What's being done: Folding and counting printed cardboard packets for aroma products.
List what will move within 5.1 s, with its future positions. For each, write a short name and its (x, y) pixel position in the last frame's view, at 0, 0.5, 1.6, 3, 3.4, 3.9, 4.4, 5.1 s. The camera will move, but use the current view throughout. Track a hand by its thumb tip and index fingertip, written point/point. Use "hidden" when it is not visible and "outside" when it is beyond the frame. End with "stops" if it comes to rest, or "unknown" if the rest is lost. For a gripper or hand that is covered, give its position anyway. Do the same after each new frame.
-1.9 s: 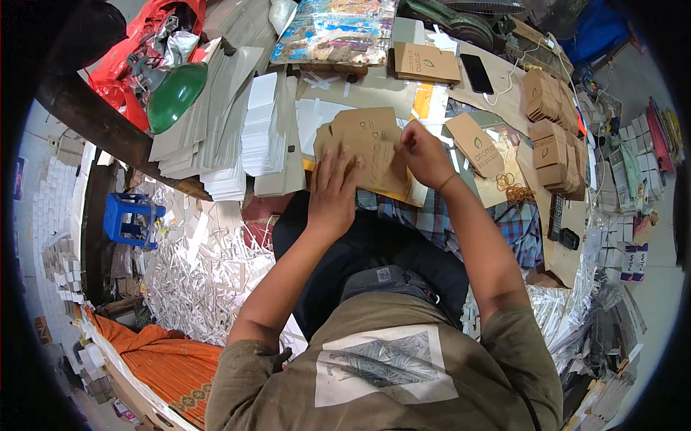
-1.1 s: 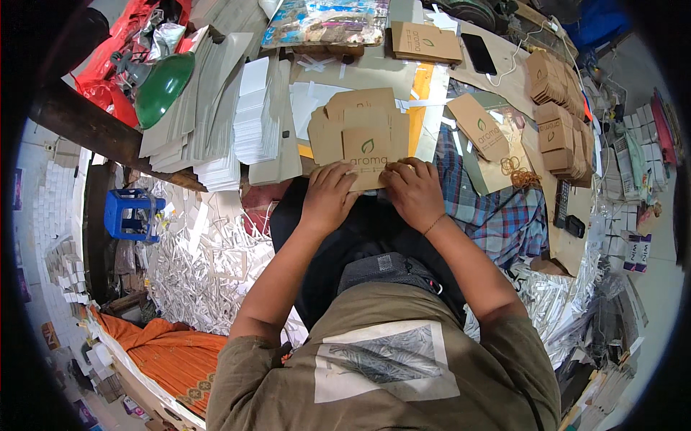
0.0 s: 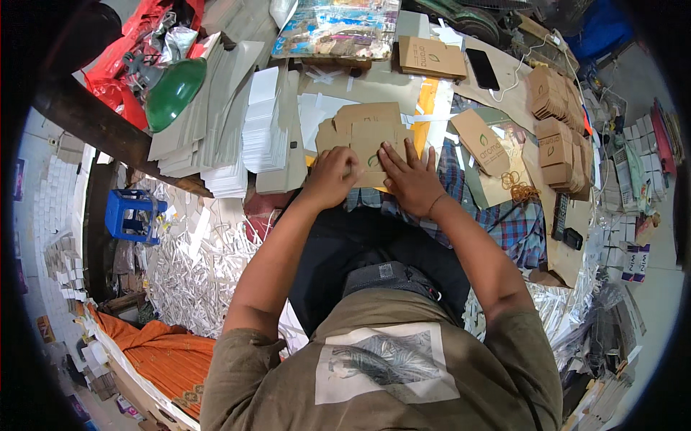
brown aroma cardboard packet: (373, 154) (373, 157) (359, 150) (372, 135) (368, 149) (369, 150) (370, 150) (375, 152)
left hand: (358, 174)/(354, 164) (362, 189)/(360, 168) (365, 167)/(361, 156) (355, 167)/(361, 162) (366, 173)/(360, 164) (360, 167)/(356, 155) stops
right hand: (388, 180)/(382, 150) (379, 186)/(378, 174) (376, 191)/(378, 173) (388, 169)/(380, 156) (373, 173)/(375, 166) (374, 163)/(380, 159) (381, 159)/(387, 152) (391, 157)/(391, 145)

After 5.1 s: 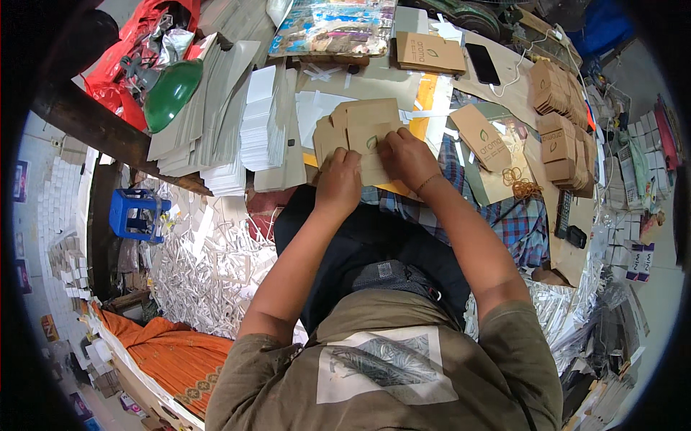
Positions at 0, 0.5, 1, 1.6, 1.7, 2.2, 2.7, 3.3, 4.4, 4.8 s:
brown aroma cardboard packet: (371, 150) (374, 151) (377, 154) (381, 166) (380, 165) (380, 162) (382, 161) (469, 116) (491, 125) (491, 125)
left hand: (354, 170)/(357, 157) (354, 163)/(358, 158) (353, 192)/(360, 173) (361, 200)/(359, 192) (362, 194)/(359, 187) (362, 186)/(361, 180) (364, 185)/(363, 179) (358, 169)/(345, 144) (361, 159)/(339, 138) (355, 148)/(368, 147)
right hand: (388, 155)/(388, 143) (388, 166)/(382, 156) (397, 193)/(387, 173) (392, 203)/(388, 188) (391, 196)/(390, 184) (392, 187)/(391, 180) (386, 207)/(380, 184) (490, 139)/(492, 139) (377, 180)/(375, 147) (401, 157)/(414, 139)

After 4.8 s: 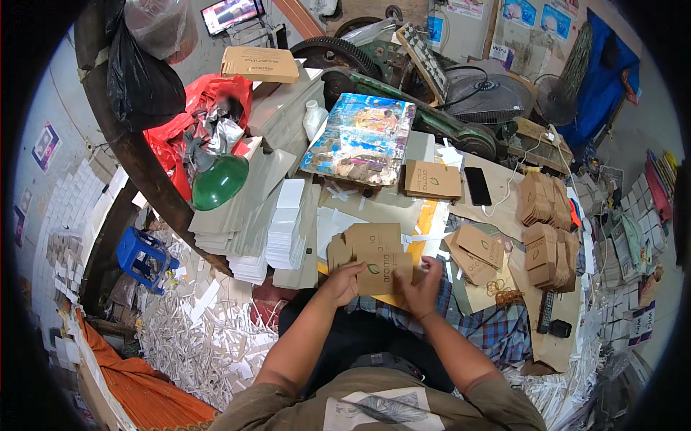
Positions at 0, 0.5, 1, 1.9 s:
brown aroma cardboard packet: (382, 273) (380, 278) (367, 267) (369, 270)
left hand: (365, 262)/(375, 261) (364, 259)/(373, 258) (362, 274)/(366, 252) (361, 288)/(361, 261)
right hand: (402, 273)/(414, 259) (391, 265)/(397, 248) (363, 273)/(366, 248) (359, 280)/(367, 255)

